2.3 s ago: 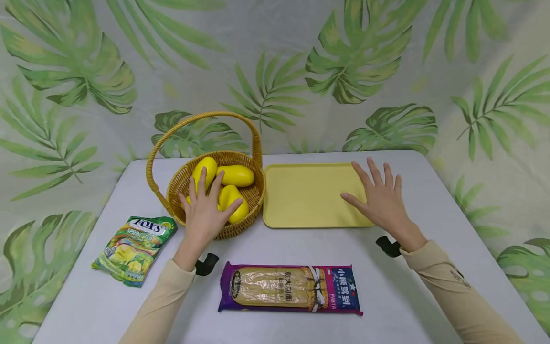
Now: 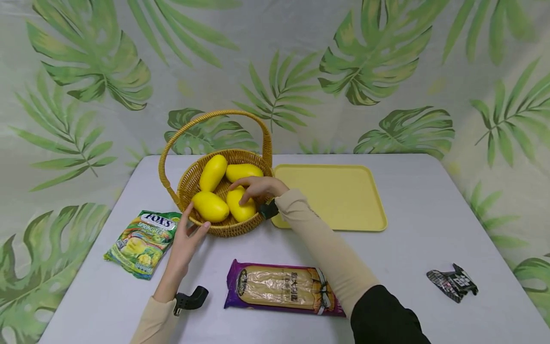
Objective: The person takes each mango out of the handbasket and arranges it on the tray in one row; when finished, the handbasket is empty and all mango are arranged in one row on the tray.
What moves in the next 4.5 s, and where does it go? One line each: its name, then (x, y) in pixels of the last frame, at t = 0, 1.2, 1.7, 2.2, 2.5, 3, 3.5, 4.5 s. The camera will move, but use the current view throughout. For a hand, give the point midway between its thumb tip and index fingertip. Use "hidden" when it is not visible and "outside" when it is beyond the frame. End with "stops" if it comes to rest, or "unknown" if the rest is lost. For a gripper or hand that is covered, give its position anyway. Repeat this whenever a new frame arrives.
yellow mango: (241, 204) (248, 190) (279, 185) (290, 190) (288, 196) stops
right hand: (239, 196) (248, 178) (281, 175) (294, 181) (291, 186) (293, 183) (291, 171) (216, 195)

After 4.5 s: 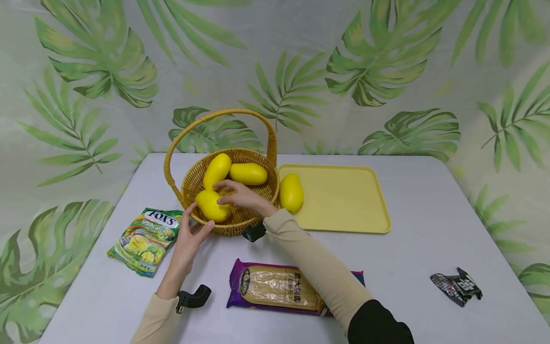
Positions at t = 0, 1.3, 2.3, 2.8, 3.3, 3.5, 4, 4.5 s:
yellow mango: (213, 205) (231, 188) (291, 175) (322, 183) (316, 193) stops
right hand: (220, 194) (233, 183) (291, 168) (319, 175) (317, 184) (315, 186) (321, 181) (295, 167)

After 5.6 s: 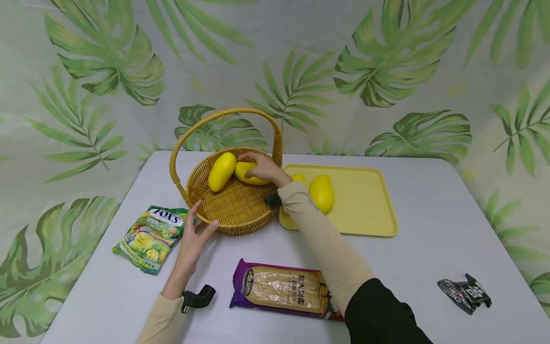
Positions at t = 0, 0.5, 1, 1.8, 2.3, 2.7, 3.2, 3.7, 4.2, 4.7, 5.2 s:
yellow mango: (252, 173) (250, 182) (248, 185) (252, 179) (277, 184) (312, 180) (349, 187) (347, 195) stops
right hand: (246, 167) (251, 179) (247, 180) (252, 174) (279, 178) (314, 174) (351, 180) (350, 188) (351, 189) (343, 176) (280, 171)

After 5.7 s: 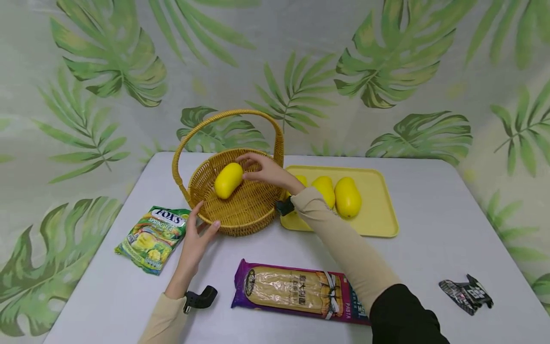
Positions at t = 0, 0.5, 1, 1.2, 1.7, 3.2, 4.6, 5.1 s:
yellow mango: (229, 180) (227, 180) (226, 180) (226, 180) (224, 182) (222, 185) (280, 176) (335, 176)
right hand: (243, 168) (233, 171) (227, 182) (226, 183) (230, 184) (223, 182) (282, 166) (343, 164)

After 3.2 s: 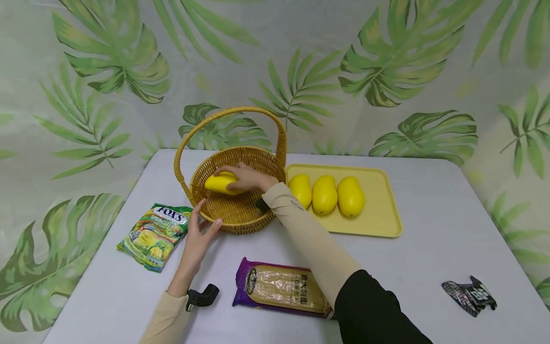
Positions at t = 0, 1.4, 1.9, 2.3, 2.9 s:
yellow mango: (224, 183) (282, 174) (338, 175) (368, 182) (379, 197)
right hand: (225, 180) (285, 164) (346, 163) (375, 173) (383, 186)

